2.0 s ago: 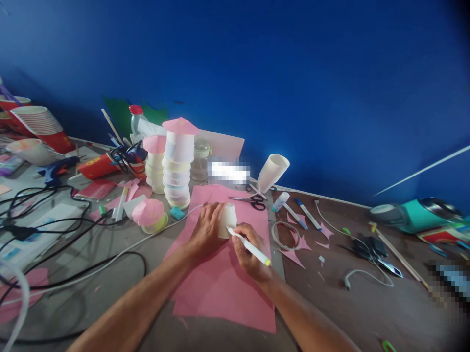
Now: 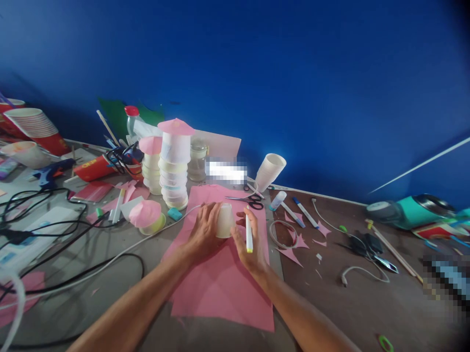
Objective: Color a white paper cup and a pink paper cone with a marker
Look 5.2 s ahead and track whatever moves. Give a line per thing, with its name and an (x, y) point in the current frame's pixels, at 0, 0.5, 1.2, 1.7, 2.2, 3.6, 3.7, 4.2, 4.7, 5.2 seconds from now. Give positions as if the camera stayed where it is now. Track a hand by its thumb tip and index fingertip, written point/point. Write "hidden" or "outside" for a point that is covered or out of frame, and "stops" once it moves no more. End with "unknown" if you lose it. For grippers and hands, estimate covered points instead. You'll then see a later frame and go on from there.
white marker with yellow end: (249, 233) (246, 228) (255, 243) (252, 241) (254, 240) (254, 241) (253, 241) (249, 241) stops
right hand: (235, 227)/(242, 209) (230, 229)/(241, 207) (247, 232)/(235, 227) (241, 231)/(236, 230) (243, 230)/(237, 231) (242, 231)/(238, 231) (241, 231)/(237, 230) (238, 231)/(234, 230) stops

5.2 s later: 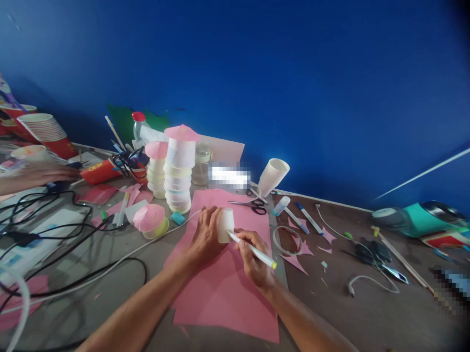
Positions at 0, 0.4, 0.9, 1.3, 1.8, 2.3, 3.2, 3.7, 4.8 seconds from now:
white marker with yellow end: (253, 250) (252, 250) (250, 251) (253, 250) (253, 250) (256, 248) (262, 240) (257, 252) (251, 252)
right hand: (242, 240)/(236, 238) (241, 241)/(236, 239) (238, 241)/(233, 239) (242, 240)/(237, 239) (241, 240)/(236, 240) (243, 237)/(238, 238) (254, 229)/(249, 219) (249, 241)/(236, 236) (240, 241)/(234, 242)

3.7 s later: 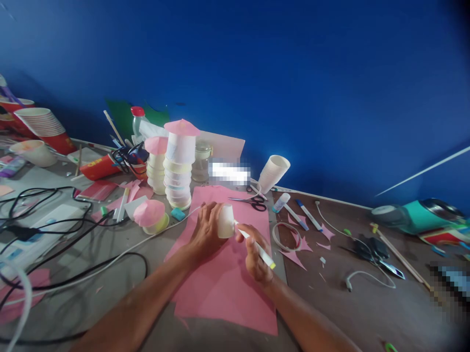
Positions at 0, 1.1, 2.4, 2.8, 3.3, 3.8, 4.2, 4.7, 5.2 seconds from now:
white marker with yellow end: (257, 247) (251, 247) (241, 235) (246, 232) (247, 231) (257, 242) stops
right hand: (249, 237)/(235, 231) (239, 237)/(234, 237) (226, 235)/(238, 212) (232, 231)/(239, 210) (235, 231)/(236, 212) (257, 237)/(236, 232) (246, 232)/(240, 231) (246, 230)/(239, 231) (248, 233)/(238, 235)

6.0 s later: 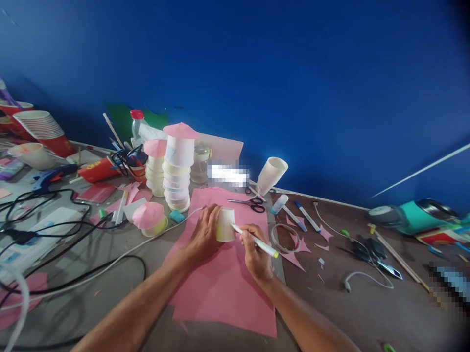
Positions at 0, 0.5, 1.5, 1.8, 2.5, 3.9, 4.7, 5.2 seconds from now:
white marker with yellow end: (256, 241) (256, 242) (253, 243) (254, 243) (253, 245) (258, 241) (256, 240) (264, 233)
right hand: (246, 230)/(239, 232) (245, 232)/(238, 235) (242, 233)/(236, 235) (243, 233)/(236, 235) (242, 235)/(234, 237) (248, 232)/(239, 234) (246, 231)/(238, 234) (260, 224)/(252, 214)

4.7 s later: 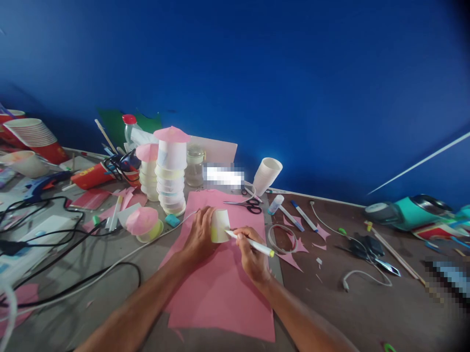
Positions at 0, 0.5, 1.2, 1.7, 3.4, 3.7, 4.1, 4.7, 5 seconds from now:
white marker with yellow end: (251, 242) (259, 236) (252, 239) (252, 235) (246, 234) (243, 235) (244, 234) (239, 237) (236, 236)
left hand: (220, 232)/(217, 210) (221, 235)/(216, 210) (218, 233)/(217, 209) (225, 235)/(214, 209) (216, 222)/(216, 204) (218, 223)/(215, 202) (215, 220)/(209, 202) (218, 223)/(215, 205) (224, 226)/(218, 204)
right hand: (242, 234)/(234, 238) (255, 227)/(247, 216) (242, 232)/(242, 216) (242, 230)/(244, 213) (229, 236)/(248, 213) (226, 237)/(246, 216) (231, 235)/(246, 214) (224, 239)/(238, 215) (223, 240)/(234, 217)

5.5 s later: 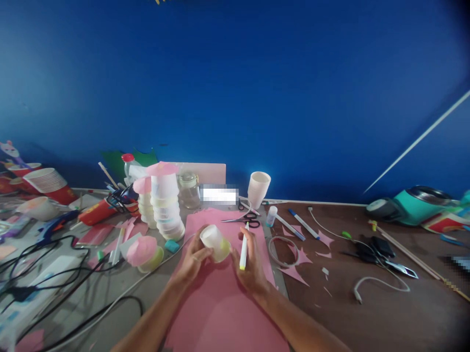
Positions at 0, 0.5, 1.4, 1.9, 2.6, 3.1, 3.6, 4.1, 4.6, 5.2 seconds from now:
white paper cup with yellow coloring: (215, 242) (216, 241) (213, 243) (211, 239) (172, 273) (154, 284) (143, 295) stops
white marker with yellow end: (244, 248) (238, 249) (232, 252) (230, 252) (231, 252) (232, 251) (235, 254) (215, 298) (214, 304) (241, 246)
left hand: (214, 248)/(209, 224) (219, 248)/(211, 227) (216, 247)/(204, 224) (216, 244)/(202, 217) (168, 279)/(166, 247) (153, 292)/(146, 263) (85, 230)/(120, 208) (155, 184)/(157, 169) (156, 185)/(166, 173) (209, 229)/(212, 224)
right hand: (234, 246)/(241, 227) (232, 250)/(234, 231) (229, 252)/(223, 239) (229, 254)/(224, 238) (228, 254)/(224, 239) (228, 255)/(224, 239) (228, 253)/(227, 238) (196, 318)/(196, 289) (185, 331)/(194, 296) (234, 249)/(230, 236)

